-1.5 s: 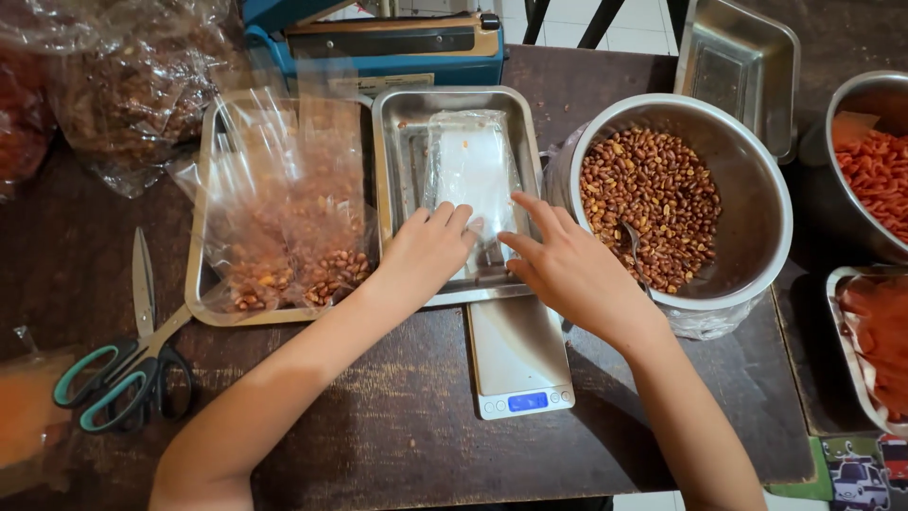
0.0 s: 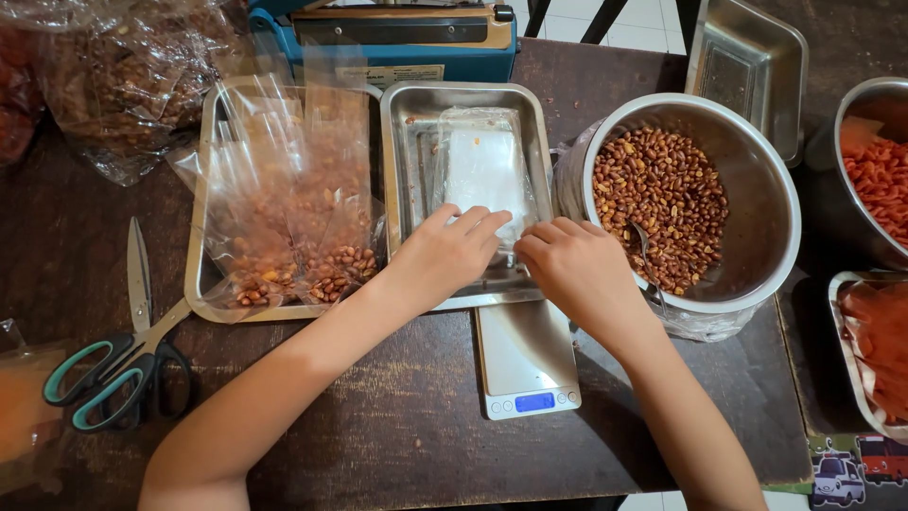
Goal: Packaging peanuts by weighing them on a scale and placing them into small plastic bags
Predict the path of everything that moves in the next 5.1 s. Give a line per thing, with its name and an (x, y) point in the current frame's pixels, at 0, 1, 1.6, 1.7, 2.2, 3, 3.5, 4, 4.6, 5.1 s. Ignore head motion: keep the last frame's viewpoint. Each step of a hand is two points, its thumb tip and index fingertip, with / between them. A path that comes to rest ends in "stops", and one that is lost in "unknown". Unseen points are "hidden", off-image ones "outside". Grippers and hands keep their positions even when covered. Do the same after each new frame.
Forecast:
small clear plastic bag: hidden (511, 247) (509, 265) (507, 266) (507, 269) (514, 257) (514, 254) (513, 249) (520, 255) (510, 261)
left hand: (484, 244)/(480, 242) (514, 245)/(500, 250) (510, 242)/(511, 250) (511, 248)/(513, 255) (511, 243)/(504, 256) (506, 239)/(493, 245) (510, 241)/(506, 246) (522, 268)/(521, 241) (516, 259)/(522, 219) (519, 273)/(523, 195)
right hand: (528, 250)/(535, 258) (545, 226)/(550, 234) (536, 229)/(557, 236) (535, 233)/(556, 236) (531, 236)/(537, 221) (538, 233)/(541, 233) (539, 239)/(547, 235) (558, 230)/(559, 236) (558, 238)/(566, 235) (537, 272)/(537, 267)

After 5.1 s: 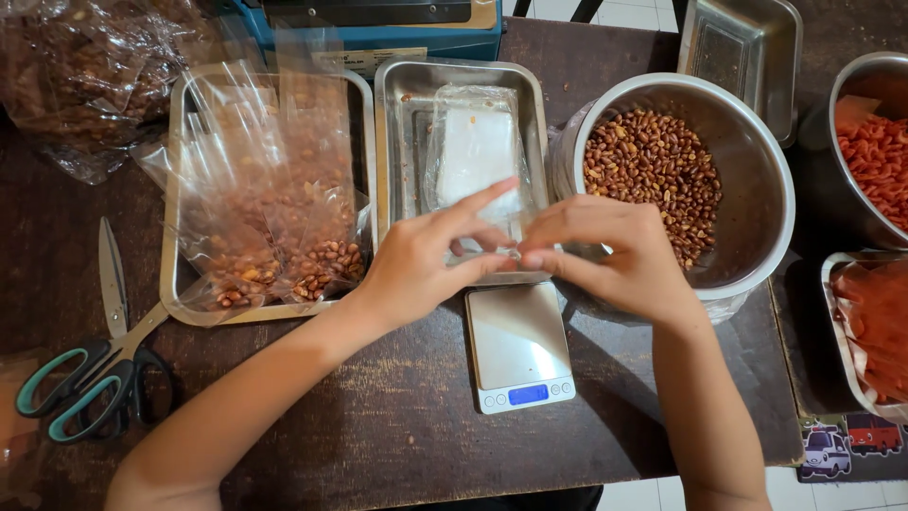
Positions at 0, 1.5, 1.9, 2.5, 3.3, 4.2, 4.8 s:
small clear plastic bag: (497, 253) (518, 275) (549, 338) (549, 322) (545, 329) (545, 323) (544, 319)
metal spoon: hidden (642, 226) (642, 226) (686, 224) (700, 233) (753, 237) (756, 233)
left hand: (508, 264)/(509, 184) (514, 264)/(513, 248) (552, 354)/(552, 343) (553, 330)/(550, 323) (554, 344)/(555, 328) (548, 340)/(559, 323) (550, 334)/(556, 321)
right hand: (524, 265)/(525, 259) (552, 279)/(528, 263) (614, 320)/(618, 257) (692, 239)/(683, 224) (737, 240)/(698, 232) (834, 219)/(808, 211) (860, 227)/(837, 216)

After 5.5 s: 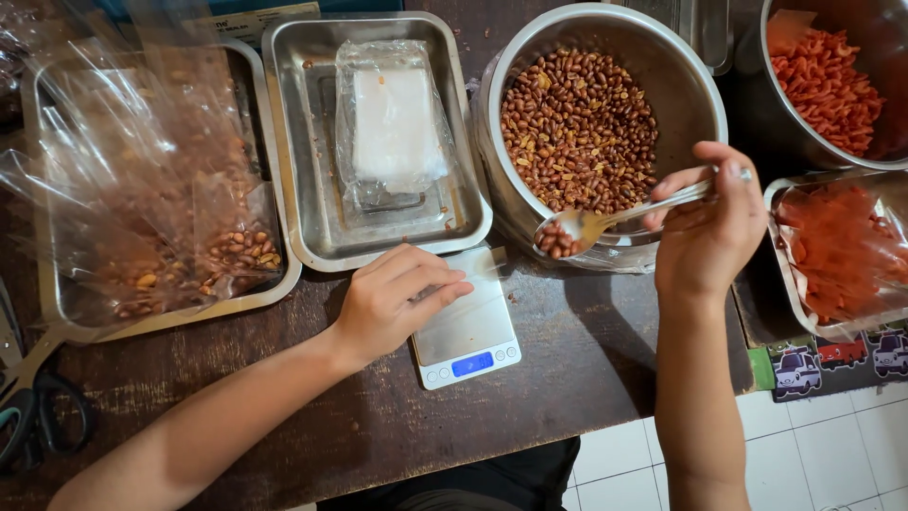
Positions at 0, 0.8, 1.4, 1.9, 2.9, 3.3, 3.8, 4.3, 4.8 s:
small clear plastic bag: (465, 275) (456, 289) (459, 284) (458, 284) (467, 286) (467, 286) (464, 279) (479, 294) (480, 290)
metal spoon: (631, 213) (531, 288) (656, 184) (622, 172) (630, 200) (629, 203) (633, 221) (630, 246) (628, 246)
left hand: (469, 288)/(461, 282) (479, 288)/(473, 290) (467, 295)/(461, 284) (468, 296)/(461, 287) (485, 297)/(475, 286) (483, 298)/(474, 287) (475, 296)/(463, 288) (478, 304)/(453, 292) (474, 294)/(454, 286)
right hand: (729, 162)/(699, 149) (578, 285)/(571, 244) (792, 173)/(769, 155) (724, 160)/(711, 151) (748, 168)/(727, 138) (745, 170)/(725, 138) (767, 177)/(739, 137) (743, 181)/(721, 158) (749, 184)/(724, 161)

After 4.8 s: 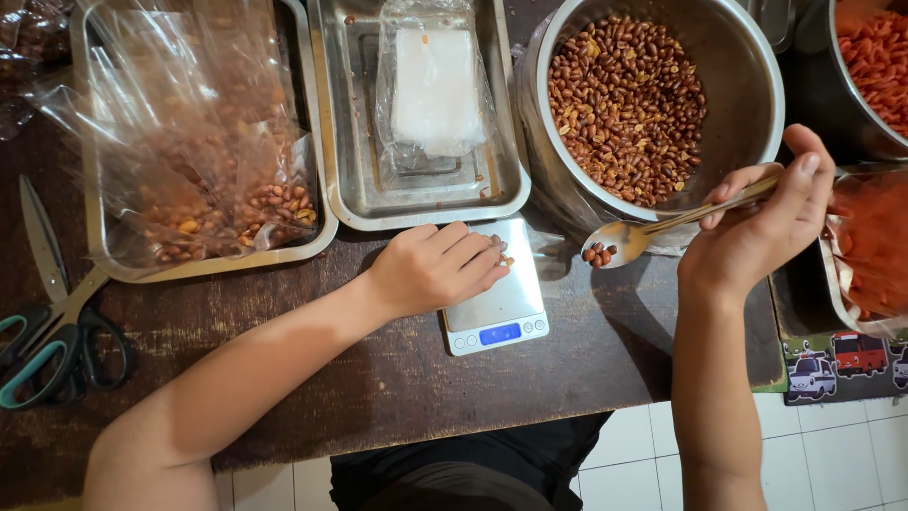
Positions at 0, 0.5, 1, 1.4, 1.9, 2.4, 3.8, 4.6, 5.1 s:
small clear plastic bag: (516, 258) (511, 249) (505, 248) (503, 249) (497, 241) (496, 240) (502, 232) (510, 240) (514, 252)
metal spoon: (675, 220) (665, 220) (667, 243) (616, 246) (713, 196) (660, 171) (688, 186) (683, 197) (683, 206)
left hand: (510, 262)/(490, 253) (502, 260)/(471, 258) (487, 265)/(444, 269) (488, 267)/(444, 272) (488, 273)/(447, 279) (489, 278)/(445, 283) (490, 255)/(494, 252) (495, 261)/(490, 258) (495, 268)/(494, 263)
right hand: (815, 160)/(786, 137) (802, 173)/(770, 151) (801, 198)/(769, 179) (715, 226)/(694, 200) (852, 190)/(833, 165) (740, 183)/(725, 176) (826, 193)/(797, 176) (815, 189)/(783, 174) (821, 195)/(788, 175)

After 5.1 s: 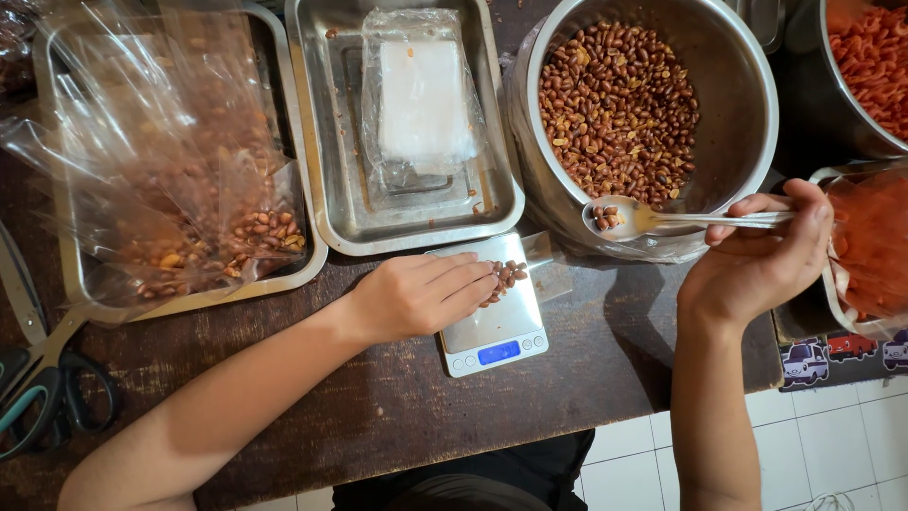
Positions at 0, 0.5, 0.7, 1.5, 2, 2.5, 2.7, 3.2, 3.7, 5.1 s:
metal spoon: (681, 219) (674, 243) (671, 251) (658, 254) (647, 269) (684, 232) (694, 187) (657, 192) (680, 186) (668, 254)
left hand: (492, 291)/(491, 285) (493, 289)/(493, 282) (494, 289)/(493, 282) (490, 286)/(492, 276) (487, 283)/(489, 279) (486, 289)/(488, 282) (487, 289)/(486, 284) (485, 289)/(487, 287) (487, 290)/(486, 285) (478, 328)/(431, 316)
right hand: (821, 208)/(787, 187) (810, 206)/(775, 186) (803, 204)/(765, 189) (789, 221)/(748, 205) (769, 258)/(739, 231) (830, 215)/(783, 204) (831, 220)/(793, 210) (747, 209)/(720, 201) (800, 208)/(762, 209) (810, 216)/(769, 195)

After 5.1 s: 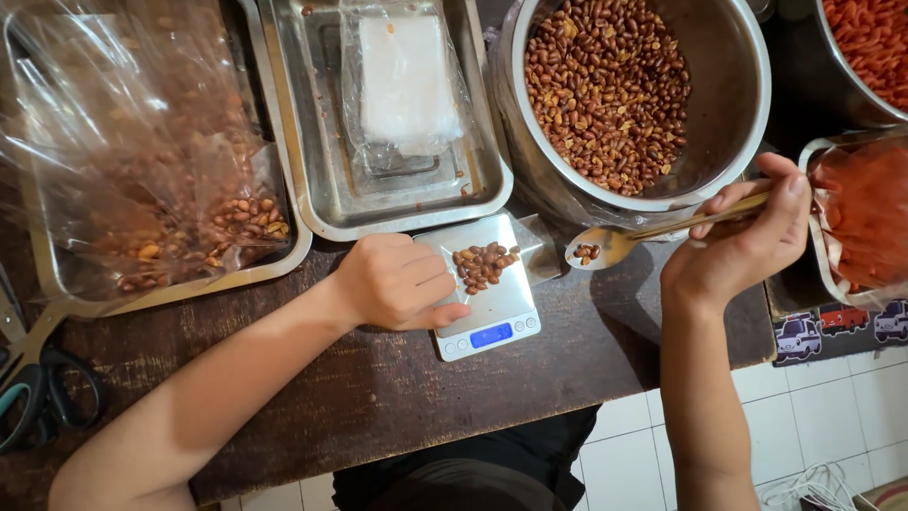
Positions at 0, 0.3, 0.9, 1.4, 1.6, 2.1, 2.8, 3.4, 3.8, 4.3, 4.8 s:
metal spoon: (660, 230) (653, 229) (624, 246) (653, 240) (668, 237) (678, 159) (646, 164) (654, 167) (665, 163) (661, 196) (666, 226)
right hand: (803, 185)/(761, 165) (789, 180)/(746, 162) (749, 232)/(710, 207) (801, 232)/(763, 205) (841, 239)/(802, 203) (769, 183)/(750, 174) (733, 175)/(712, 169) (750, 170)/(728, 168) (768, 176)/(742, 173) (788, 183)/(772, 169) (798, 177)/(782, 163)

